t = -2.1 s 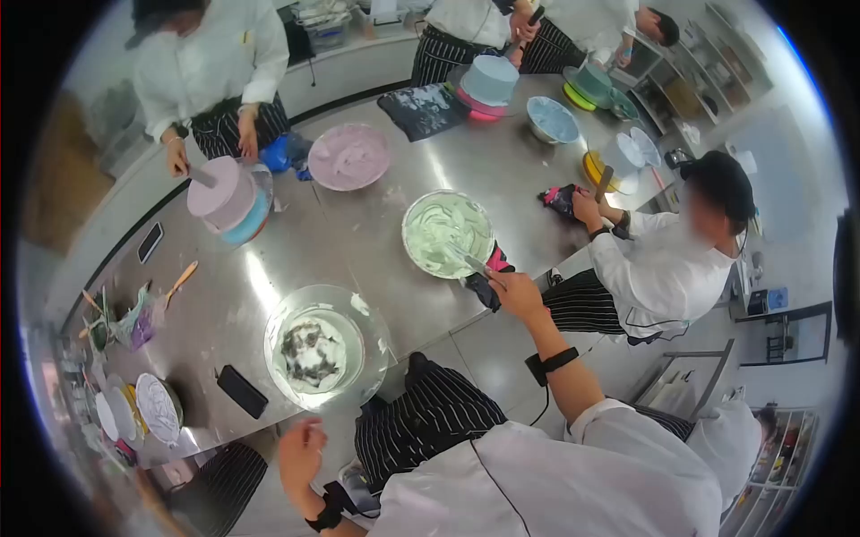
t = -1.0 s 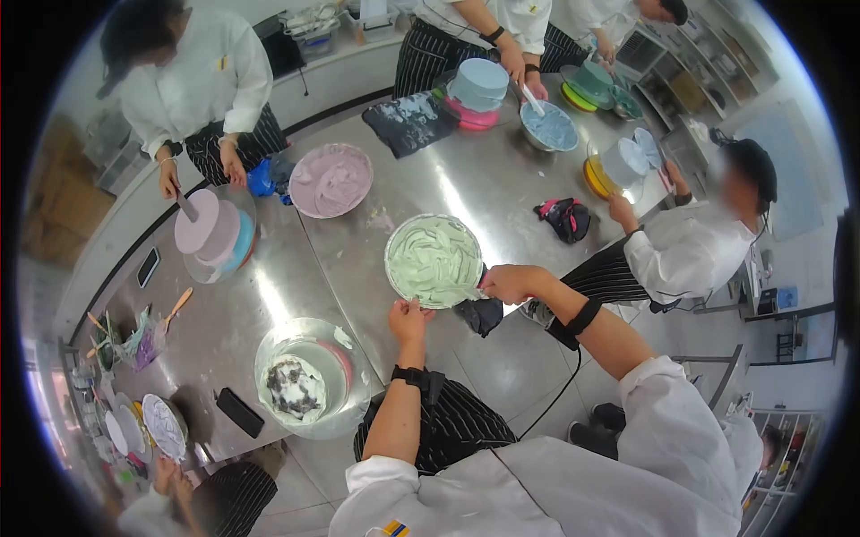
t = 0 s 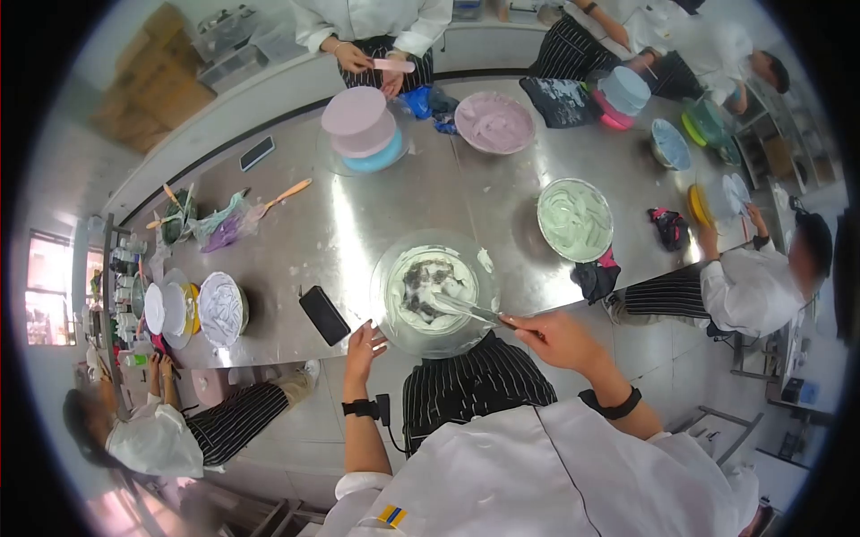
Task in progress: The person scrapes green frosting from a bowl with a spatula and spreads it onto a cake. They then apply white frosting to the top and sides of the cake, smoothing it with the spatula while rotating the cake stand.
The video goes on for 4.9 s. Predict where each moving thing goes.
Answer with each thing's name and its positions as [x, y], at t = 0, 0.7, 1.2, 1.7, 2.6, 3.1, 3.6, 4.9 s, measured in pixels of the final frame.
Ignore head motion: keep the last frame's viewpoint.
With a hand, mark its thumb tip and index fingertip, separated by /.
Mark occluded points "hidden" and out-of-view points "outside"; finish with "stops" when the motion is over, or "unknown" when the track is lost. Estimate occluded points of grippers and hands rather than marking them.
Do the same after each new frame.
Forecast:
metal spatula with red handle: [494, 318] [475, 338] [485, 316] [474, 328] [632, 245] [611, 253] [619, 268] [489, 330]
left hand: [364, 322]/[371, 319] [371, 310]/[382, 308] [375, 306]/[384, 309] [375, 306]/[384, 307] [511, 384]/[512, 380] [547, 242]/[545, 242] [599, 284]/[591, 271] [377, 317]/[388, 314]
right hand: [519, 335]/[505, 317] [485, 360]/[481, 338] [499, 340]/[491, 319] [490, 345]/[483, 325] [641, 252]/[638, 250] [613, 255]/[607, 257] [622, 264]/[614, 272] [498, 353]/[493, 333]

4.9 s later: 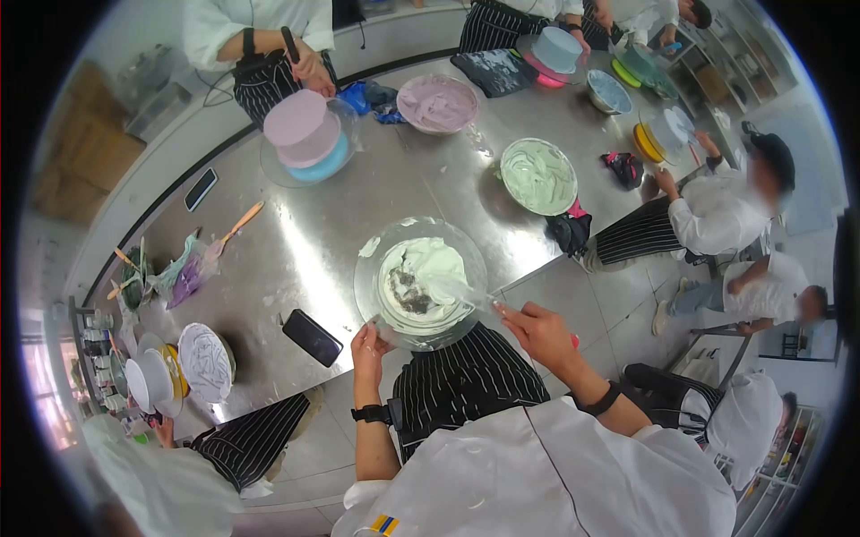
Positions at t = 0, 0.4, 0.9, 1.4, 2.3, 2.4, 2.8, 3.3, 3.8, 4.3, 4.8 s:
metal spatula with red handle: [493, 303] [494, 287] [494, 274] [480, 293] [617, 197] [608, 181] [591, 186] [607, 207] [505, 295] [487, 319] [484, 298]
left hand: [370, 323]/[379, 317] [378, 324]/[386, 322] [376, 324]/[385, 322] [390, 332]/[397, 331] [562, 359]/[557, 355] [572, 260]/[561, 257] [522, 202]/[523, 208] [574, 214]/[559, 212] [343, 327]/[343, 326] [377, 327]/[392, 327] [376, 325]/[391, 328]
right hand: [508, 324]/[498, 305] [507, 307]/[497, 289] [505, 297]/[497, 276] [498, 311]/[486, 291] [626, 208]/[617, 199] [619, 185]/[611, 180] [607, 198]/[598, 195] [608, 202]/[600, 211] [536, 310]/[519, 294] [505, 338]/[496, 319] [497, 317]/[488, 298]

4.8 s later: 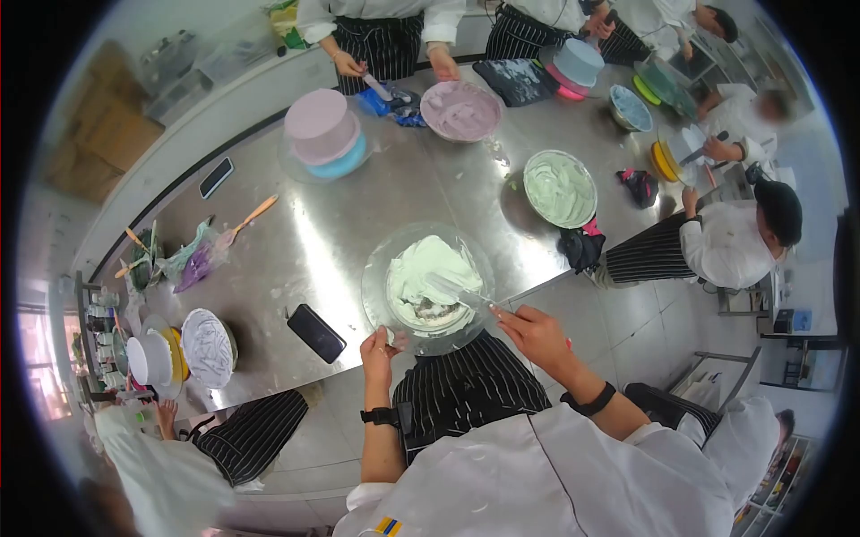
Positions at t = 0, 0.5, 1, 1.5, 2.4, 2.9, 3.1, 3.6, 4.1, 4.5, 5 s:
metal spatula with red handle: [490, 307] [495, 287] [516, 309] [592, 202] [593, 246] [614, 222] [624, 227] [499, 316] [486, 323] [487, 301] [494, 296]
left hand: [382, 326]/[396, 329] [372, 317]/[381, 318] [372, 336]/[380, 337] [531, 185]/[518, 170] [547, 210]/[536, 206] [471, 374]/[467, 349] [325, 374]/[321, 364] [358, 328]/[370, 318] [377, 333]/[388, 326] [379, 331]/[388, 326] [375, 325]/[383, 322]
right hand: [502, 327]/[495, 307] [509, 307]/[500, 285] [542, 332]/[532, 309] [593, 208]/[588, 208] [592, 233]/[579, 231] [617, 216]/[602, 211] [626, 225]/[610, 218] [531, 335]/[514, 317] [503, 342]/[491, 323] [506, 324]/[494, 306] [504, 321]/[496, 301]

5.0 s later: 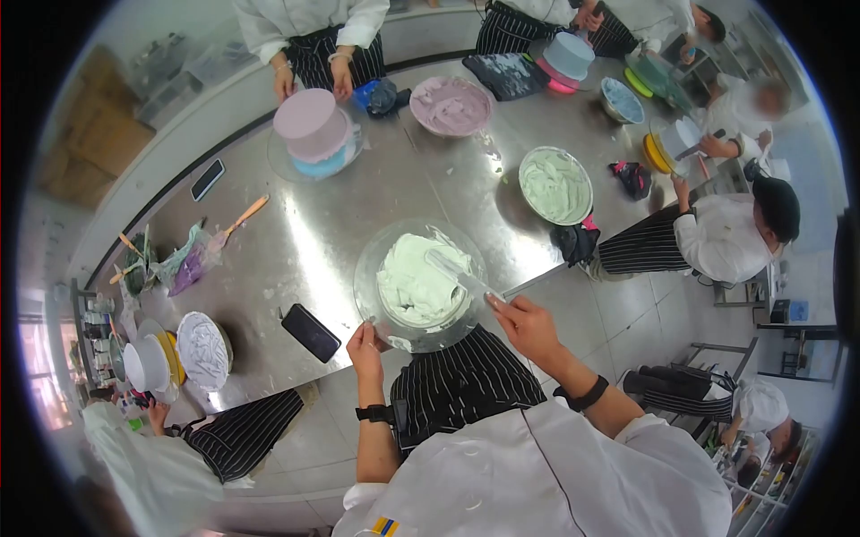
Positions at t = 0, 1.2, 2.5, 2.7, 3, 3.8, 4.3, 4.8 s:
metal spatula with red handle: [486, 291] [602, 210] [497, 305] [480, 324] [470, 336] [480, 313] [563, 262] [582, 203]
green-frosted cake on glass-topped turntable: [421, 283] [422, 280] [422, 280] [422, 285] [422, 283] [421, 282] [416, 285] [480, 247]
left hand: [368, 324]/[376, 320] [532, 198]/[529, 202] [317, 332]/[319, 327] [353, 317]/[370, 309] [366, 330]/[389, 326] [367, 317]/[376, 311] [353, 315]/[363, 309] [529, 197]/[516, 189]
right hand: [497, 317]/[489, 297] [599, 213]/[589, 207] [529, 321]/[509, 306] [504, 346]/[489, 329] [489, 360]/[476, 342] [494, 337]/[485, 318] [576, 284]/[565, 266] [580, 204]/[575, 207]

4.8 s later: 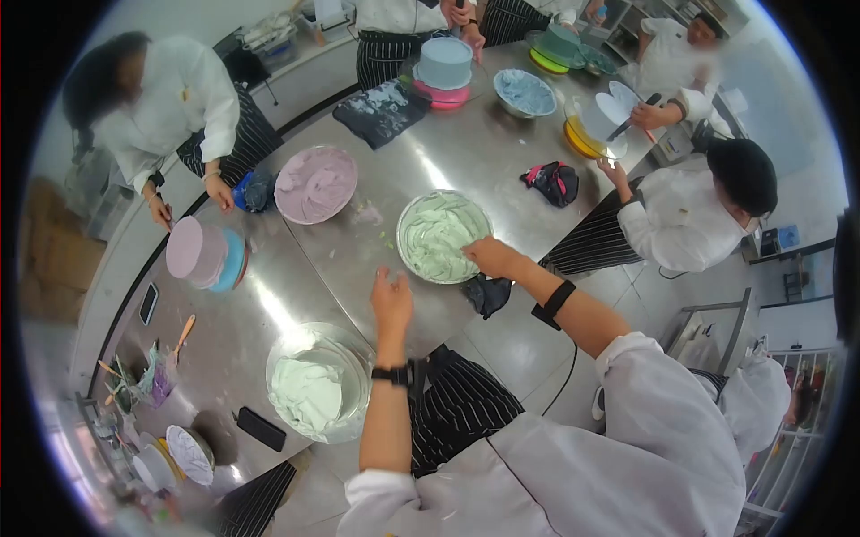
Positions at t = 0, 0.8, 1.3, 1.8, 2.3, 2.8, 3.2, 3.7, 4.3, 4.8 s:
metal spatula with red handle: [473, 254] [478, 293] [345, 435] [345, 450] [353, 431] [348, 430] [351, 417] [348, 420] [346, 401] [347, 399]
green-frosted cake on glass-topped turntable: [313, 388] [313, 388] [334, 370] stops
left hand: [400, 275]/[389, 266] [412, 422]/[429, 398] [269, 407]/[279, 401] [299, 426]/[305, 422] [309, 433]/[313, 425] [298, 430]/[301, 421] [294, 424]/[296, 414] [302, 430]/[305, 422] [299, 428]/[296, 418] [288, 424]/[286, 414]
right hand: [468, 258]/[467, 260] [483, 286]/[467, 287] [374, 450]/[356, 435] [368, 470]/[353, 455] [370, 447]/[355, 434] [369, 445]/[352, 435] [373, 433]/[357, 421] [372, 434]/[354, 423] [370, 417]/[353, 405] [372, 413]/[352, 400]

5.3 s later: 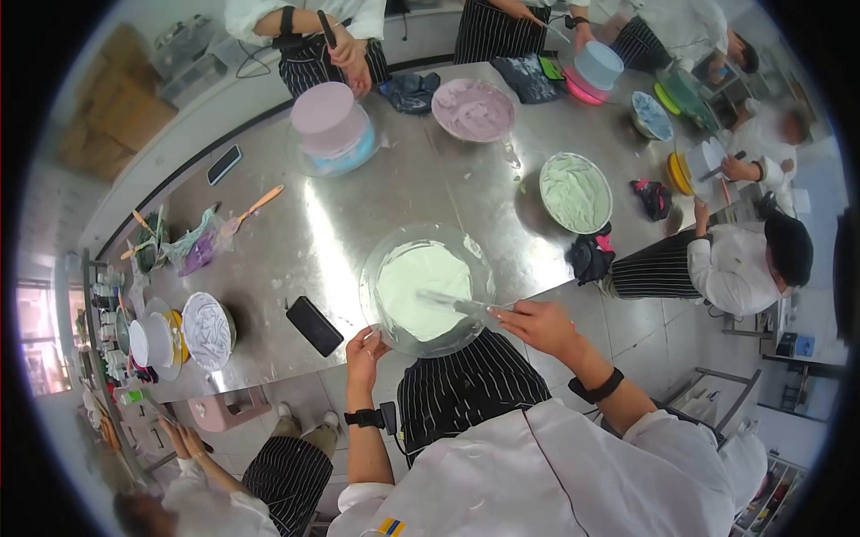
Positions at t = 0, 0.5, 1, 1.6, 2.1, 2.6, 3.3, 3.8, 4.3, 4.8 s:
metal spatula with red handle: [484, 310] [549, 236] [587, 256] [490, 297] [482, 307] [480, 307] [474, 310] [475, 315] stops
left hand: [375, 329]/[376, 323] [374, 331]/[372, 319] [379, 342]/[374, 333] [373, 321]/[370, 308] [362, 334]/[366, 322] [355, 339]/[357, 316] [400, 371]/[417, 350] [401, 372]/[415, 360] [406, 379]/[424, 367] [391, 366]/[403, 346]
right hand: [505, 328]/[493, 310] [557, 260]/[557, 238] [590, 284]/[592, 269] [518, 316]/[502, 296] [505, 330]/[490, 309] [502, 330]/[487, 310] [500, 332]/[484, 311] [500, 337]/[484, 316] stops

